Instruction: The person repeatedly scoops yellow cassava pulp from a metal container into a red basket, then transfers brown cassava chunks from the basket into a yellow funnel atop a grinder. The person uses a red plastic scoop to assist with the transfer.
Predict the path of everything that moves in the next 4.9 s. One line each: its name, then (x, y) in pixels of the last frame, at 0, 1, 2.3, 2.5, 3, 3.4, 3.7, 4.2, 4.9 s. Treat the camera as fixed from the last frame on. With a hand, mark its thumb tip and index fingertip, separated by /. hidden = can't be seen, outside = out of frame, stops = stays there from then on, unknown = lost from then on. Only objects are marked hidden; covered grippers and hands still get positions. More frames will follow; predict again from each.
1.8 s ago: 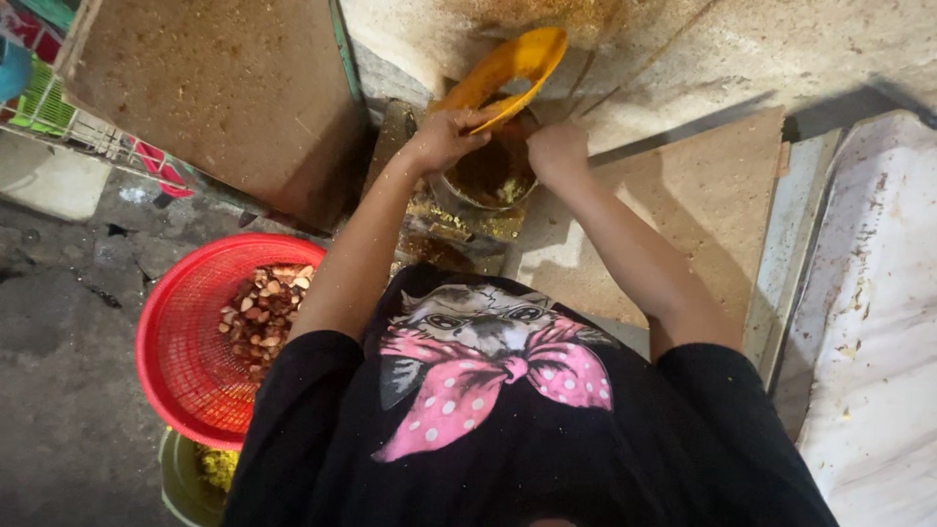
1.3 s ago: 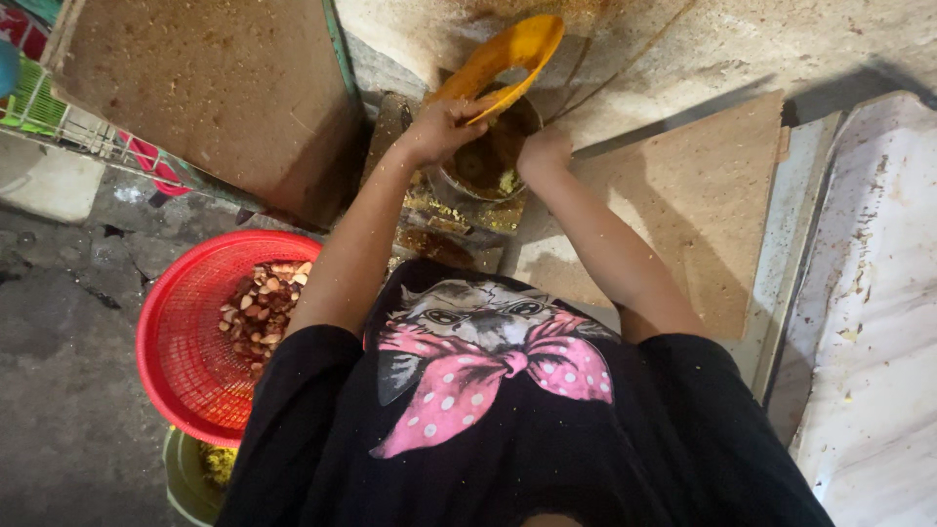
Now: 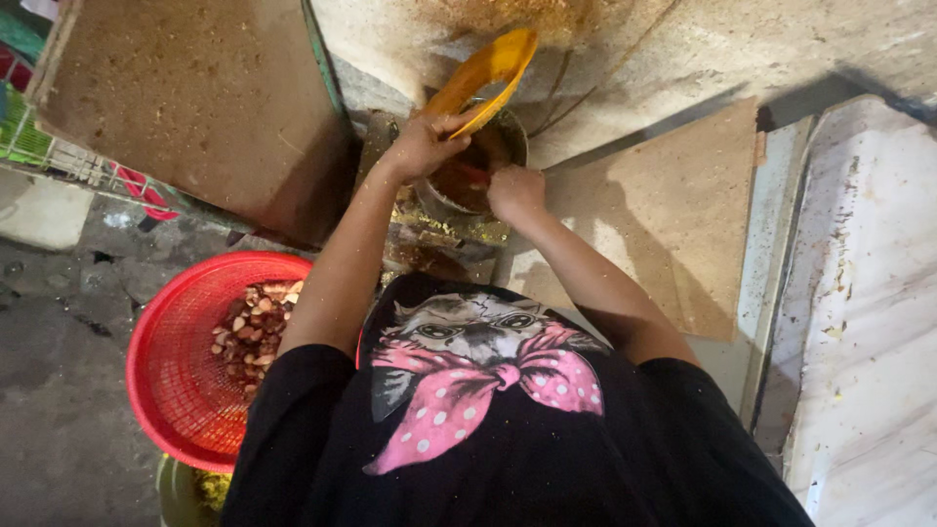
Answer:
yellow plastic funnel lid: (483, 83) (479, 75) (476, 70) (476, 67) (481, 65) (451, 76) (453, 108) (442, 91) (440, 97)
red plastic scoop: (471, 174) (488, 180) hidden hidden (479, 176) (497, 174) (526, 119) (490, 189) (516, 144)
left hand: (468, 144)/(478, 118) (464, 133)/(473, 108) (464, 129)/(471, 104) (464, 129)/(471, 104) (462, 120)/(467, 106) (428, 103)/(436, 89) (423, 106)/(433, 108) (392, 84)/(403, 83) (381, 81)/(397, 88)
right hand: (500, 190)/(504, 193) (501, 196)/(510, 197) (513, 184)/(512, 181) (504, 198)/(501, 197) (500, 179)/(502, 184) (526, 196)/(525, 177) (542, 158)/(550, 124) (527, 206)/(519, 195) (541, 168)/(534, 151)

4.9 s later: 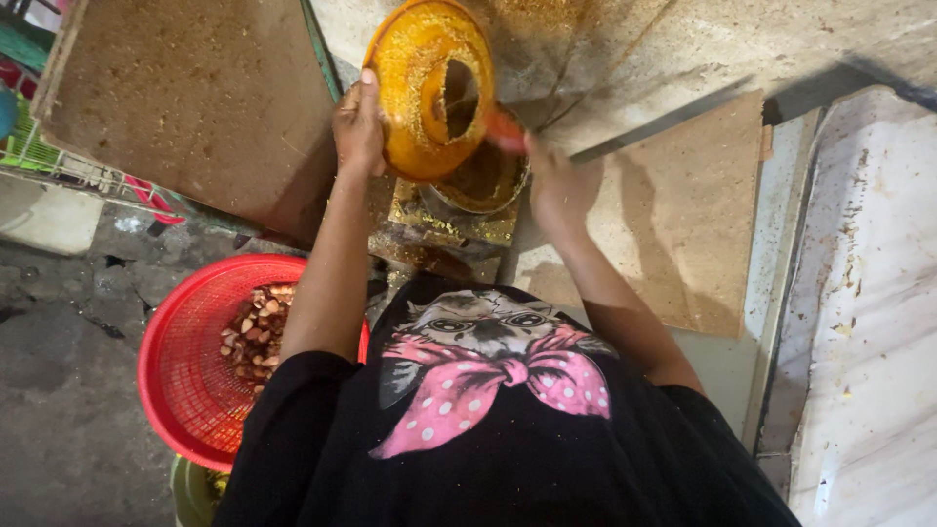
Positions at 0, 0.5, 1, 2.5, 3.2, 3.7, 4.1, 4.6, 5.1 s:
yellow plastic funnel lid: (429, 89) (464, 88) (453, 82) (431, 95) (425, 90) (436, 101) (426, 81) (408, 74) (397, 75)
red plastic scoop: (507, 133) (513, 69) (475, 160) (497, 139) (503, 151) (512, 89) (504, 165) (494, 155) (488, 160)
left hand: (369, 75)/(386, 81) (424, 93)/(428, 115) (412, 76)/(433, 100) (383, 88)/(392, 110) (357, 85)/(380, 95) (359, 85)/(374, 111) (354, 78)/(377, 103) (333, 90)/(361, 91) (314, 103)/(342, 122)
right hand: (532, 157)/(525, 140) (532, 117)/(537, 85) (530, 207)/(503, 168) (525, 166)/(514, 137) (526, 187)/(527, 157) (542, 134)/(539, 100) (534, 190)/(527, 171) (512, 169)/(513, 169) (495, 201)/(495, 200)

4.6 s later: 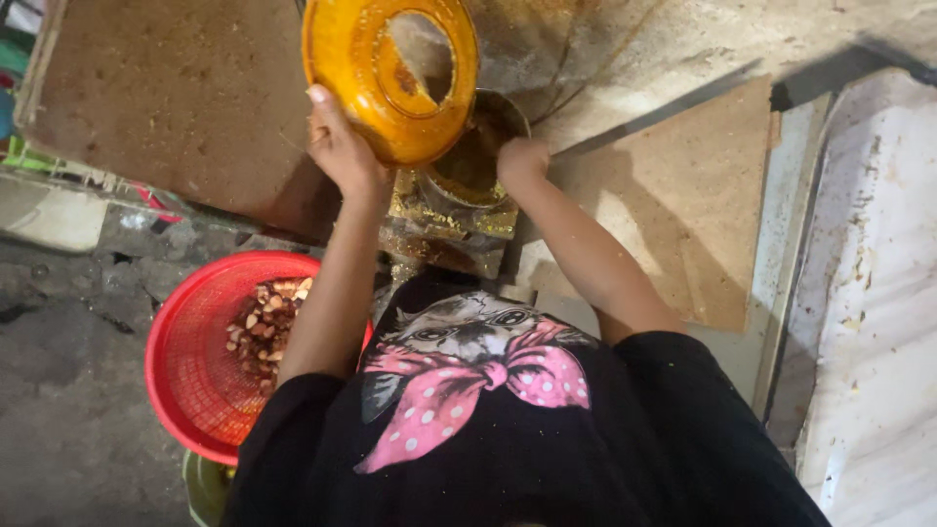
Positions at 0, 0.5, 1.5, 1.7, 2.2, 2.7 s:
yellow plastic funnel lid: (391, 76) (377, 80) (292, 345) (303, 313) stops
red plastic scoop: (492, 146) (487, 152) (475, 165) (493, 156) (490, 112) (510, 116)
left hand: (316, 92)/(346, 90) (297, 105)/(329, 124) (224, 385)/(229, 389) (182, 347)/(171, 360) (457, 193)/(455, 177) (445, 169)/(428, 145)
right hand: (511, 161)/(513, 160) (495, 193)/(495, 191) (497, 167)/(496, 166) (516, 147)/(514, 147) (511, 116)/(505, 100) (541, 131)/(536, 136)

